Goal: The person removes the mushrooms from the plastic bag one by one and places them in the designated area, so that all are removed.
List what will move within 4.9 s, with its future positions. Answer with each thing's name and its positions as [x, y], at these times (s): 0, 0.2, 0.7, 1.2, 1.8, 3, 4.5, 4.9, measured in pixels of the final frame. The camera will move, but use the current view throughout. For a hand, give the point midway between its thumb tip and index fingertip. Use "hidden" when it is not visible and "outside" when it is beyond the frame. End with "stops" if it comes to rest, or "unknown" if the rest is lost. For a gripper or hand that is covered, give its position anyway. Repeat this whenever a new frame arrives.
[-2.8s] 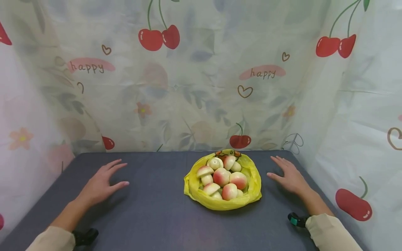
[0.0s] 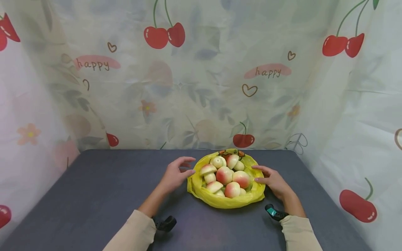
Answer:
red-capped cream mushroom: [209, 173] [209, 173] [209, 173] [209, 172] [208, 172] [182, 157] [174, 157] [174, 158]
left hand: [196, 164] [203, 163] [209, 164] [211, 166] [210, 164] [182, 151] [174, 152] [174, 152]

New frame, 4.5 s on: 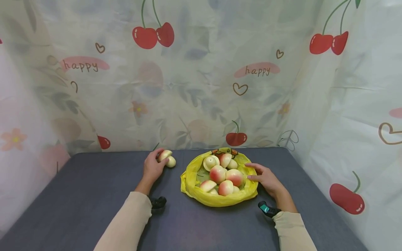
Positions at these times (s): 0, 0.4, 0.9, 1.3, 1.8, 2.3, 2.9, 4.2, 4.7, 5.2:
left hand: [167, 153] [167, 153] [168, 153] [169, 153] [169, 153] [170, 151] [177, 148] [195, 156] [205, 165] [213, 176]

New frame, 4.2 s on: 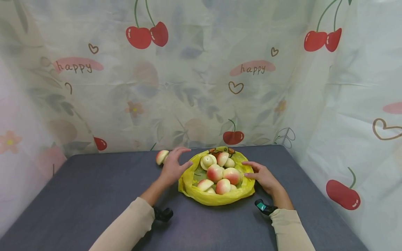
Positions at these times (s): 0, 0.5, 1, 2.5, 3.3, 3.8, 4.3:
red-capped cream mushroom: [206, 187] [206, 187] [206, 187] [208, 189] [201, 180] [188, 177] [165, 170]
left hand: [192, 155] [202, 164] [210, 175] [211, 185] [203, 174] [190, 172] [166, 166]

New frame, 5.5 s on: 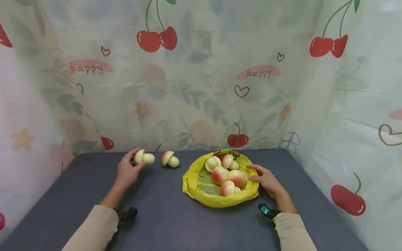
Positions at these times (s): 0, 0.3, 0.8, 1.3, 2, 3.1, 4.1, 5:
left hand: [146, 154] [144, 153] [145, 154] [148, 154] [150, 155] [154, 155] [190, 154] [211, 160]

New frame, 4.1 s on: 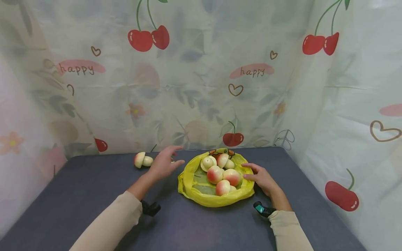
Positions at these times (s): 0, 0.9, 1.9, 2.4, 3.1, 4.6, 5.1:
red-capped cream mushroom: [208, 163] [208, 163] [206, 162] [203, 162] [198, 159] [150, 149] [137, 153]
left hand: [185, 154] [207, 159] [208, 165] [205, 163] [198, 157] [148, 143] [137, 146]

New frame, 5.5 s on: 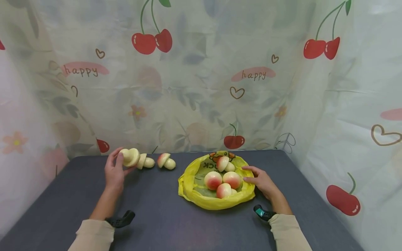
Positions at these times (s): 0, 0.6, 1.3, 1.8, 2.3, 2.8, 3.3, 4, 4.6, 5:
red-capped cream mushroom: [129, 157] [118, 161] [113, 163] [115, 163] [119, 163] [122, 164] [125, 163] stops
left hand: [126, 149] [117, 154] [116, 156] [119, 158] [126, 159] [128, 162] [130, 162] [128, 162] [129, 162] [135, 163]

